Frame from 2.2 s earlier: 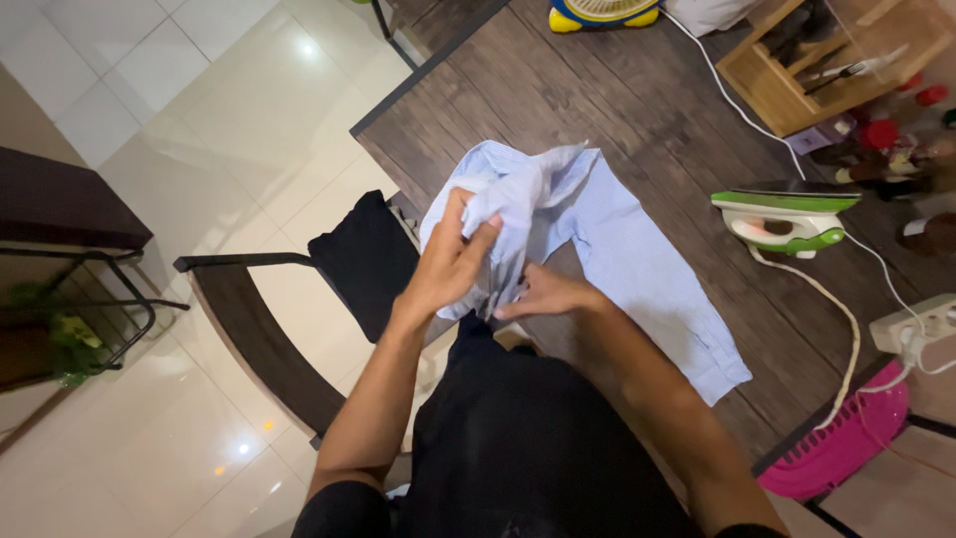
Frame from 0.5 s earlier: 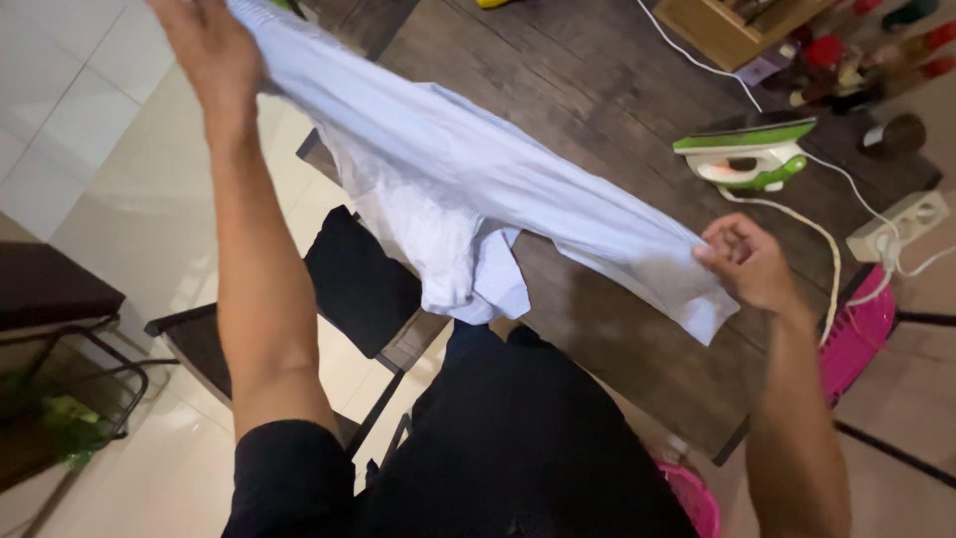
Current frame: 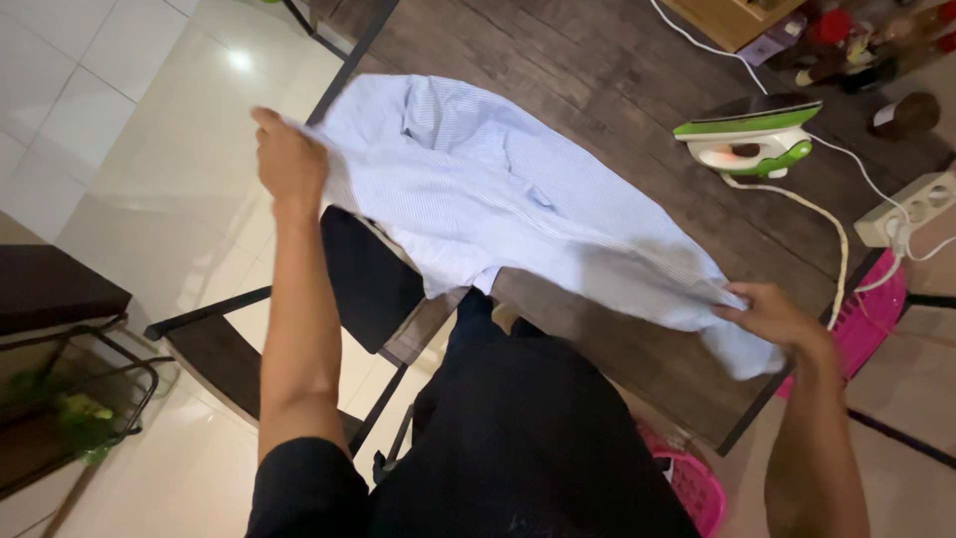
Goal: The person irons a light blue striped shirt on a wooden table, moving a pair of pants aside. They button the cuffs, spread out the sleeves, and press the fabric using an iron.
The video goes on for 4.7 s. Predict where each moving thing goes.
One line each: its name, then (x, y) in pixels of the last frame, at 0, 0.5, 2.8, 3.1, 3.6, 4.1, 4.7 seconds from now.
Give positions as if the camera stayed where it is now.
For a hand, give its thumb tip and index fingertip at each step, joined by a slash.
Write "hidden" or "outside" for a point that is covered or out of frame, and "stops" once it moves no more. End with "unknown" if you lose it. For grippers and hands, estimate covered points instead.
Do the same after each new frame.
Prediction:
light blue striped shirt: (500, 202) (500, 203) (327, 205) (364, 177) (239, 236) (140, 322) (471, 156)
left hand: (296, 125)/(259, 108) (445, 213)/(456, 203) outside (32, 48)/(28, 55) outside outside (405, 21)/(395, 3)
right hand: (714, 315)/(713, 298) (739, 322)/(738, 301) (742, 189)/(734, 186) (810, 220)/(795, 225) (649, 125)/(632, 126) (512, 128)/(501, 133) (831, 264)/(815, 264)

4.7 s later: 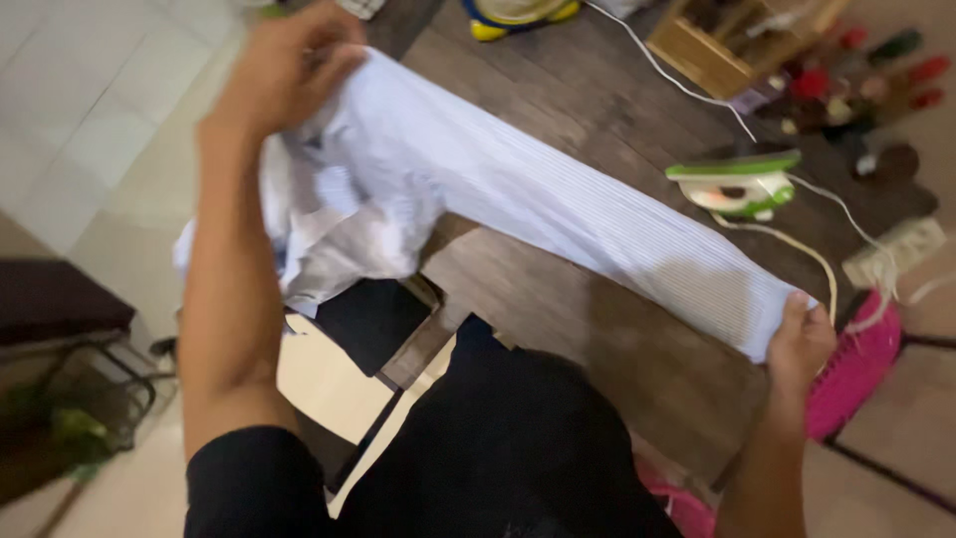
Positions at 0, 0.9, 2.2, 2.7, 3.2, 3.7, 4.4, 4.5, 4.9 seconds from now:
light blue striped shirt: (433, 179) (513, 204) (489, 218) (486, 217) (482, 227) (481, 230) (482, 225) (479, 221) (474, 209)
left hand: (360, 56)/(353, 41) (542, 233)/(547, 227) (518, 267)/(519, 253) (532, 259)/(535, 205) (544, 228)/(544, 182) (533, 216)/(533, 184) (542, 217)/(551, 187) (542, 217)/(552, 186) (514, 185)/(522, 153)
right hand: (799, 293)/(786, 293) (742, 365)/(751, 365) (718, 386)/(735, 377) (628, 354)/(668, 330) (618, 351)/(663, 329) (617, 353)/(662, 333) (507, 310)/(514, 275) (498, 312)/(505, 277) (499, 268)/(499, 247)

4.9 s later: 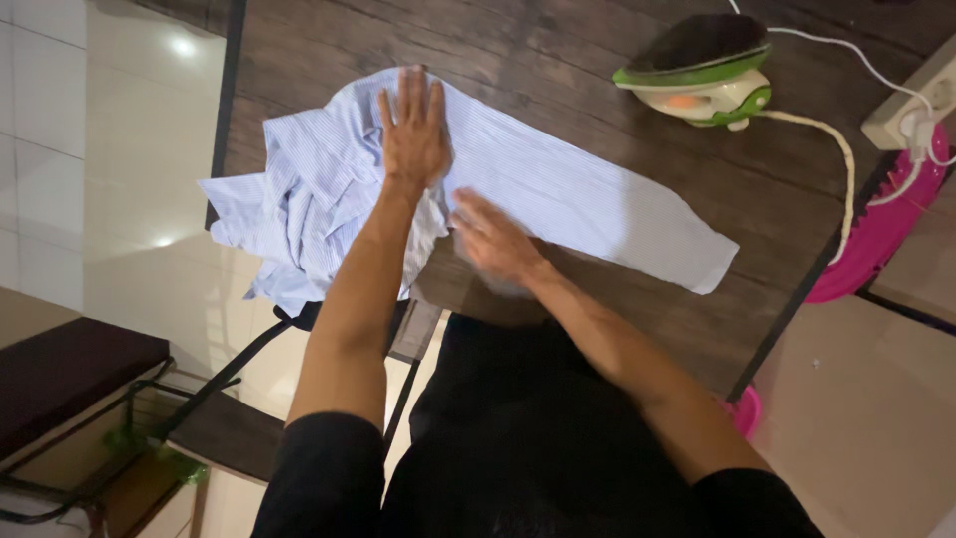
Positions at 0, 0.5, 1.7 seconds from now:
left hand: (447, 128)/(442, 82) (483, 147)/(472, 99) (441, 240)/(452, 138)
right hand: (461, 240)/(455, 212) (524, 207)/(543, 161) (656, 254)/(692, 219)

